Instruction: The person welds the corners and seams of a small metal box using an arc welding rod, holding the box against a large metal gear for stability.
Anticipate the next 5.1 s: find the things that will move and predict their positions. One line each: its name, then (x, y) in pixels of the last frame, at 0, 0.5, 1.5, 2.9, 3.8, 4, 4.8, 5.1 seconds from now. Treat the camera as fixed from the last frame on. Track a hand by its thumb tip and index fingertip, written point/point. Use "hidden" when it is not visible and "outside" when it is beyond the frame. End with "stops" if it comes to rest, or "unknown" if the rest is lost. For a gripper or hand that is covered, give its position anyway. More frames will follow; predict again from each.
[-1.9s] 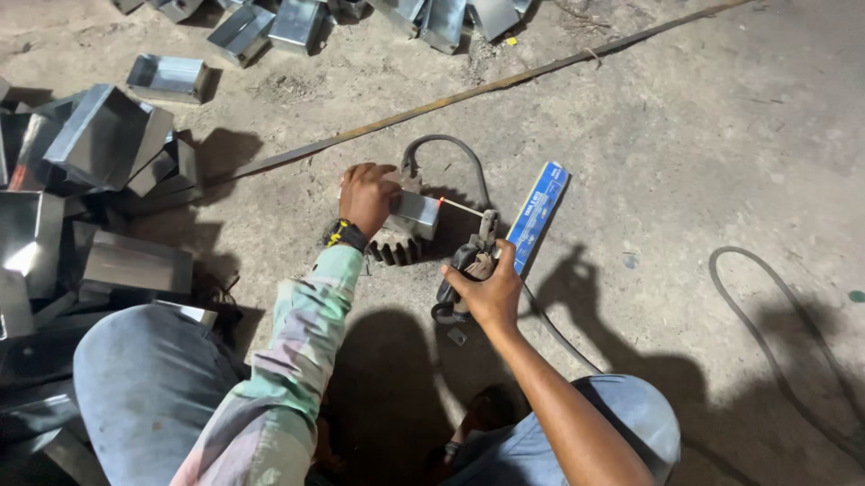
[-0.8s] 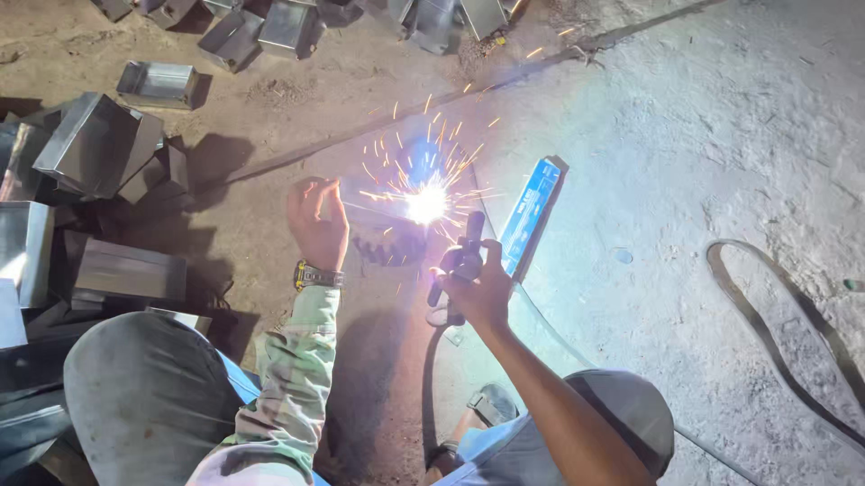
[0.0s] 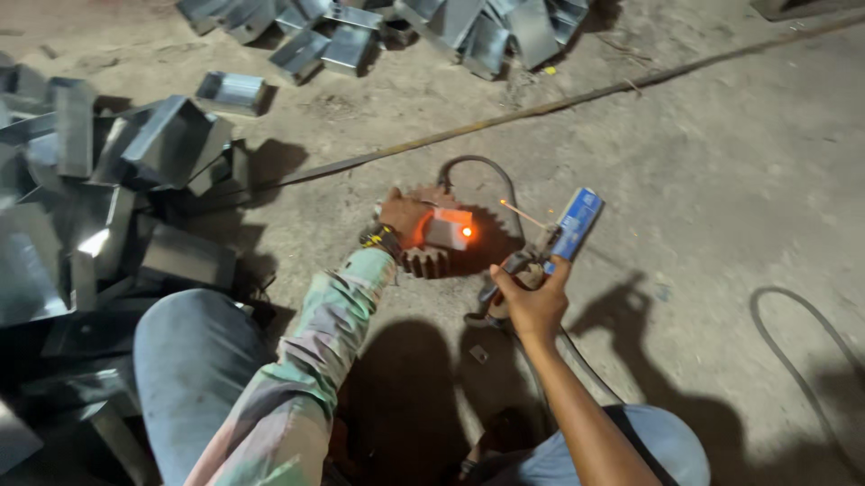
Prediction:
welding electrode holder with rod: (520, 270) (507, 269) (490, 274) (498, 271) (488, 267) stops
small sheet-metal box: (439, 225) (429, 218) (429, 216) (422, 239) (413, 209) stops
left hand: (427, 243)/(431, 222) (409, 218)/(416, 209) (414, 204)/(410, 198) (411, 205)/(410, 202) (349, 242)/(347, 244) stops
right hand: (496, 269)/(548, 255) (479, 275)/(530, 256) (457, 304)/(469, 281) (473, 277)/(526, 256) (462, 276)/(509, 248) (461, 276)/(508, 248) (472, 280)/(503, 258) (466, 285)/(496, 266)

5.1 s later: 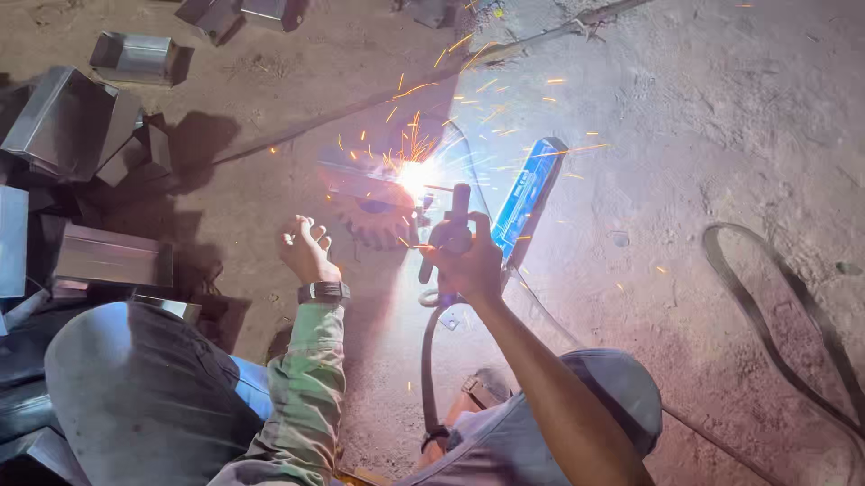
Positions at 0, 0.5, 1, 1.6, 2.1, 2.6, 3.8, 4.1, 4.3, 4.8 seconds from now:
welding electrode holder with rod: (450, 234) (447, 235) (469, 233) (463, 236) (453, 238) (450, 238) (522, 215) (524, 222) (523, 220) (509, 219)
small sheet-metal box: (368, 181) (368, 181) (376, 176) (387, 194) (382, 196) (372, 203) (394, 229) outside outside hidden
small sheet-metal box: (168, 309) (168, 309) (168, 309) (168, 309) (168, 309) (168, 309) hidden hidden hidden (146, 324)
left hand: (302, 220)/(299, 221) (309, 223)/(307, 221) (356, 162)/(328, 166) (388, 181)/(393, 178) (327, 169)/(327, 154) (306, 169)/(304, 153) (384, 227)/(383, 222) outside outside (175, 350)/(159, 344)
right hand: (430, 254)/(460, 231) (422, 242)/(460, 214) (441, 239)/(488, 217) (434, 246)/(485, 222) (424, 250)/(474, 219) (426, 254)/(463, 229) (505, 210)/(547, 206) (507, 210)/(548, 211) (509, 210)/(551, 210) (492, 211)/(536, 207)

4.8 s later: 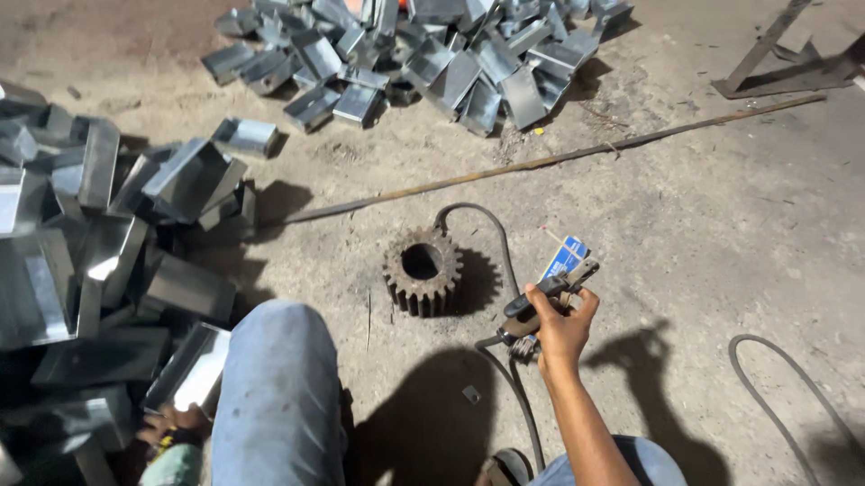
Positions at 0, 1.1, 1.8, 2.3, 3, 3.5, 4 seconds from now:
welding electrode holder with rod: (546, 298) (496, 302) (481, 307) (476, 305) (471, 308) (491, 296) (494, 300)
small sheet-metal box: (189, 373) (389, 227) (418, 239) (418, 239) (418, 239) (418, 239) (430, 245)
left hand: (208, 402)/(194, 395) (399, 222)/(402, 226) (381, 270)/(377, 268) (362, 277)/(361, 278) (357, 284)/(357, 285) (384, 246)/(377, 248) (423, 229)/(426, 215)
right hand: (531, 290)/(571, 290) (478, 303)/(516, 286) (456, 316)/(499, 290) (453, 314)/(481, 291) (449, 320)/(483, 299) (467, 304)/(511, 288) (467, 307)/(517, 295)

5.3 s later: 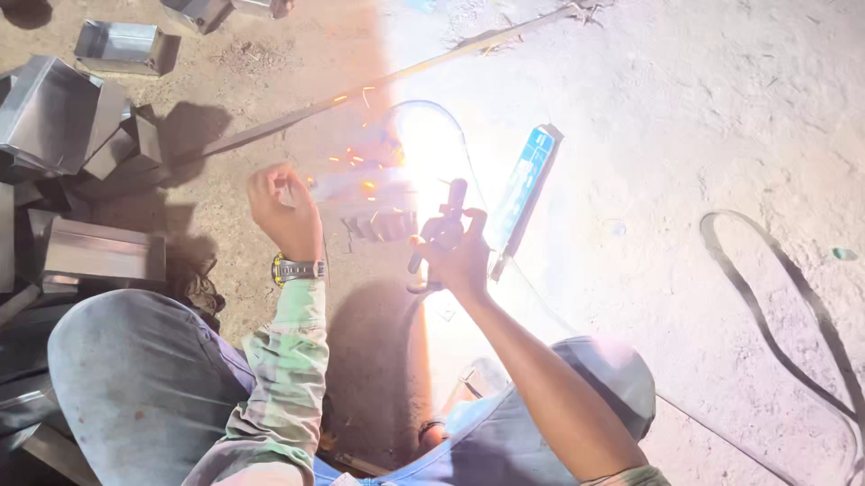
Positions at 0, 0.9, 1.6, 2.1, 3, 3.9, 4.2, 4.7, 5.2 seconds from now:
welding electrode holder with rod: (442, 229) (452, 217) (456, 220) (445, 225) (437, 225) (456, 219) (461, 224) (455, 225) (446, 230)
small sheet-metal box: (358, 188) (370, 191) (364, 200) (363, 164) (358, 170) (363, 157) (382, 185) (383, 187) (373, 188)
left hand: (292, 176)/(288, 169) (353, 181)/(335, 158) (378, 200)/(376, 193) (356, 157)/(355, 153) (310, 203)/(300, 201) (354, 142)/(344, 131) (388, 160)/(391, 158) (346, 155)/(343, 151) (307, 159)/(304, 157)
right hand: (414, 241)/(462, 216) (424, 231)/(475, 207) (427, 228)/(479, 207) (416, 235)/(466, 209) (411, 242)/(451, 211) (425, 229)/(475, 205) (432, 232)/(488, 210) (426, 236)/(481, 210) (420, 240)/(467, 216)

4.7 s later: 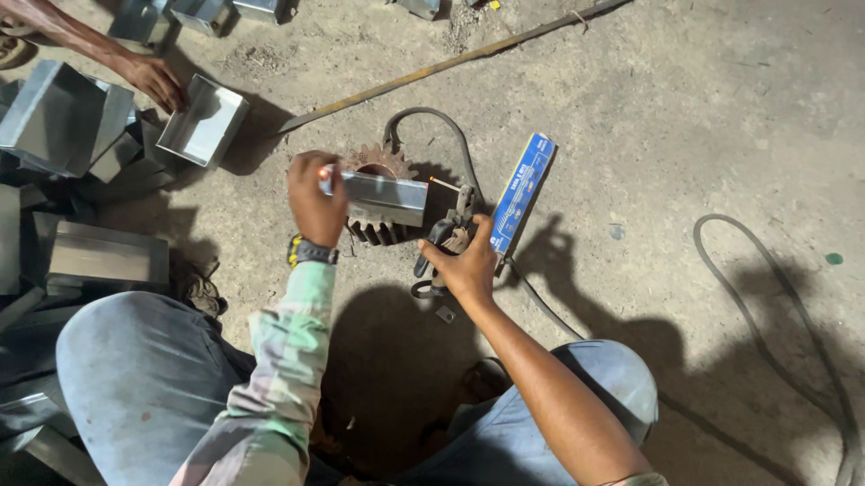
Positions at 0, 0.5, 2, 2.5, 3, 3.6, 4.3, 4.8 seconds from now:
welding electrode holder with rod: (450, 232) (442, 238) (493, 213) (534, 208) (527, 214) (520, 223) (548, 240) (509, 230)
small sheet-metal box: (378, 197) (368, 198) (378, 198) (374, 158) hidden hidden hidden hidden
small sheet-metal box: (203, 121) (203, 121) (203, 121) (203, 121) (203, 121) (203, 121) (225, 178) (249, 230)
left hand: (341, 166)/(337, 163) (301, 171)/(299, 169) (386, 207)/(391, 174) (367, 133)/(369, 114) (329, 154)/(326, 135) (352, 278)/(345, 270) (295, 241)/(261, 223) (305, 224)/(306, 224)
right hand: (421, 244)/(475, 218) (416, 249)/(462, 223) (472, 205)/(521, 208) (519, 197)/(560, 206) (512, 202)/(553, 208) (513, 208)/(555, 209) (551, 227)/(558, 225) (502, 217)/(541, 210)

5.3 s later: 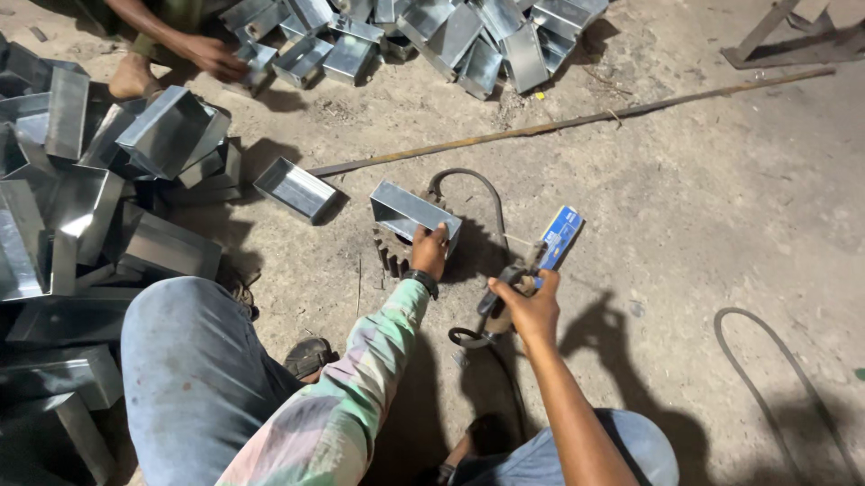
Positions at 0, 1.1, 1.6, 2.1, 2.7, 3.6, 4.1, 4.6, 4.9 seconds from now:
welding electrode holder with rod: (511, 285) (480, 280) (472, 281) (469, 286) (495, 277) (487, 286) (484, 287) (479, 291) hidden
small sheet-metal box: (415, 219) (424, 219) (424, 219) (424, 219) (417, 224) (476, 237) (493, 224) (480, 226) hidden
left hand: (443, 222)/(441, 215) (293, 289)/(297, 295) (289, 279)/(299, 284) (294, 285)/(302, 288) (394, 211)/(375, 210) (424, 214)/(426, 202) (389, 199)/(388, 194) (385, 203)/(378, 202) (396, 206)/(392, 200)
right hand: (492, 281)/(535, 272) (456, 293)/(500, 267) (450, 294)/(484, 268) (446, 298)/(481, 276) (471, 277)/(517, 266) (460, 292)/(511, 275) (456, 294)/(499, 278) (457, 295)/(485, 281) (452, 294)/(488, 280)

